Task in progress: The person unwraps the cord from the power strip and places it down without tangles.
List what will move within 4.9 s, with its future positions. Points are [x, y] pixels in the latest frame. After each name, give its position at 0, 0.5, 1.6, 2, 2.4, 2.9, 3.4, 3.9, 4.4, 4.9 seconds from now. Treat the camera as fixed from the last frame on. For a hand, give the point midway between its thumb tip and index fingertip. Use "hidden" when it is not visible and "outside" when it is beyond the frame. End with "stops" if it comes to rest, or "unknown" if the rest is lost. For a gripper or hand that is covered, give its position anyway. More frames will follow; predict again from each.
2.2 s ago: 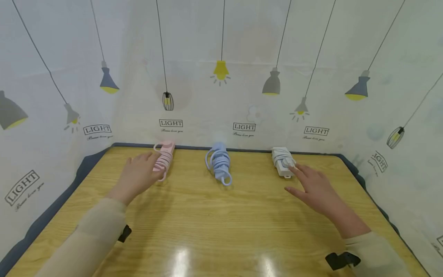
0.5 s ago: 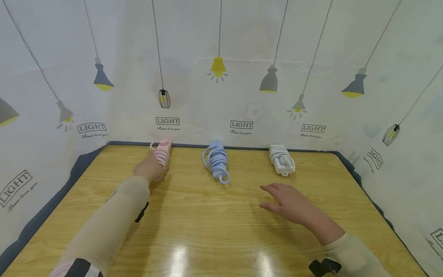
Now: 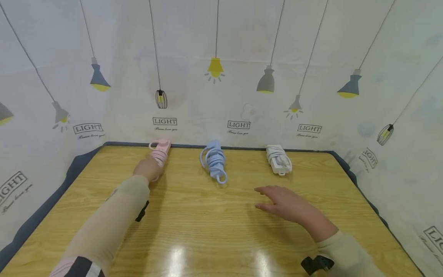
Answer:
pink power strip with cord: [159, 156] [159, 159] [174, 160] [187, 165] [199, 170] [210, 179] [216, 182] [217, 181] [225, 166] [225, 153]
left hand: [160, 160] [160, 160] [169, 167] [179, 171] [190, 176] [197, 183] [201, 182] [199, 179] [192, 170] [214, 171]
right hand: [254, 194] [245, 191] [236, 184] [236, 182] [235, 176] [233, 176] [236, 177] [236, 179] [245, 170] [244, 163]

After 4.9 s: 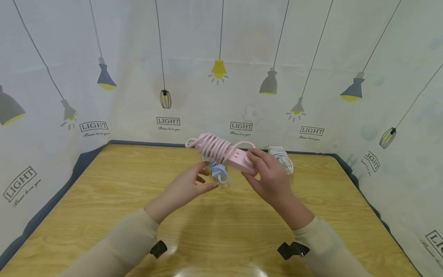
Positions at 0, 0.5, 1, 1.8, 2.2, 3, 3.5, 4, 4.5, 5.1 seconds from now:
pink power strip with cord: [226, 153] [219, 158] [216, 156] [212, 156] [214, 158] [217, 162] [218, 164] [217, 163] [218, 164] [216, 166]
left hand: [216, 171] [223, 165] [218, 160] [214, 153] [217, 155] [218, 160] [218, 159] [218, 159] [218, 160] [214, 161]
right hand: [245, 163] [235, 168] [230, 173] [223, 179] [220, 179] [220, 177] [222, 178] [221, 179] [228, 176] [236, 171]

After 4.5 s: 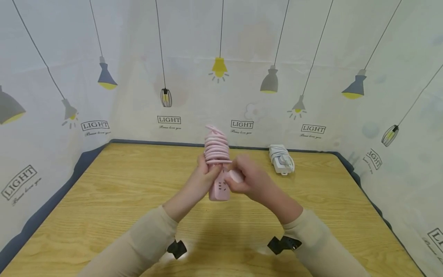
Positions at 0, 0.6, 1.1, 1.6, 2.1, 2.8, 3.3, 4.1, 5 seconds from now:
pink power strip with cord: [218, 163] [216, 165] [209, 165] [206, 159] [204, 154] [210, 151] [213, 153] [220, 164] [220, 180]
left hand: [218, 159] [214, 160] [208, 160] [204, 150] [202, 148] [216, 154] [221, 157] [195, 154] [214, 180]
right hand: [228, 174] [236, 169] [240, 169] [237, 176] [224, 176] [220, 165] [223, 162] [231, 169] [229, 177]

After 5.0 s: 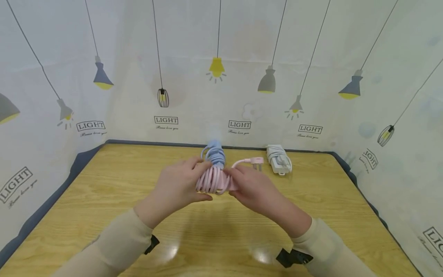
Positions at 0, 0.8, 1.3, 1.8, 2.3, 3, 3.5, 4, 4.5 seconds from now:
pink power strip with cord: [217, 181] [213, 184] [205, 175] [203, 169] [204, 161] [210, 157] [225, 171] [232, 189] [224, 192]
left hand: [212, 181] [207, 184] [201, 177] [202, 170] [200, 165] [205, 163] [218, 173] [224, 188] [218, 190]
right hand: [227, 177] [225, 183] [225, 177] [232, 169] [241, 161] [228, 167] [220, 161] [224, 167] [232, 168]

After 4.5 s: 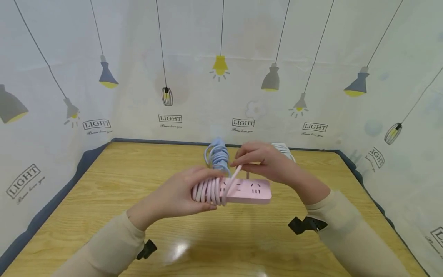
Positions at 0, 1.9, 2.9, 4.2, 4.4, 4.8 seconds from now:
pink power strip with cord: [227, 190] [219, 170] [202, 158] [206, 192] [205, 192] [203, 189]
left hand: [221, 188] [211, 171] [194, 163] [197, 191] [198, 191] [198, 187]
right hand: [236, 166] [252, 164] [263, 152] [292, 147] [294, 144] [304, 136]

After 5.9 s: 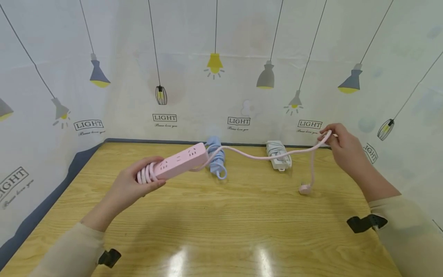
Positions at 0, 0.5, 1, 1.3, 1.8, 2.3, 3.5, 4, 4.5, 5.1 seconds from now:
pink power strip with cord: [173, 165] [177, 177] [196, 174] [201, 170] [203, 168] [216, 161] [234, 171] [241, 178] [245, 194] [229, 193]
left hand: [169, 168] [173, 179] [191, 177] [197, 174] [201, 171] [211, 166] [226, 176] [232, 181] [236, 192] [219, 193]
right hand: [319, 132] [319, 136] [305, 149] [290, 157] [264, 178] [232, 205] [237, 204] [229, 189] [228, 182] [242, 176]

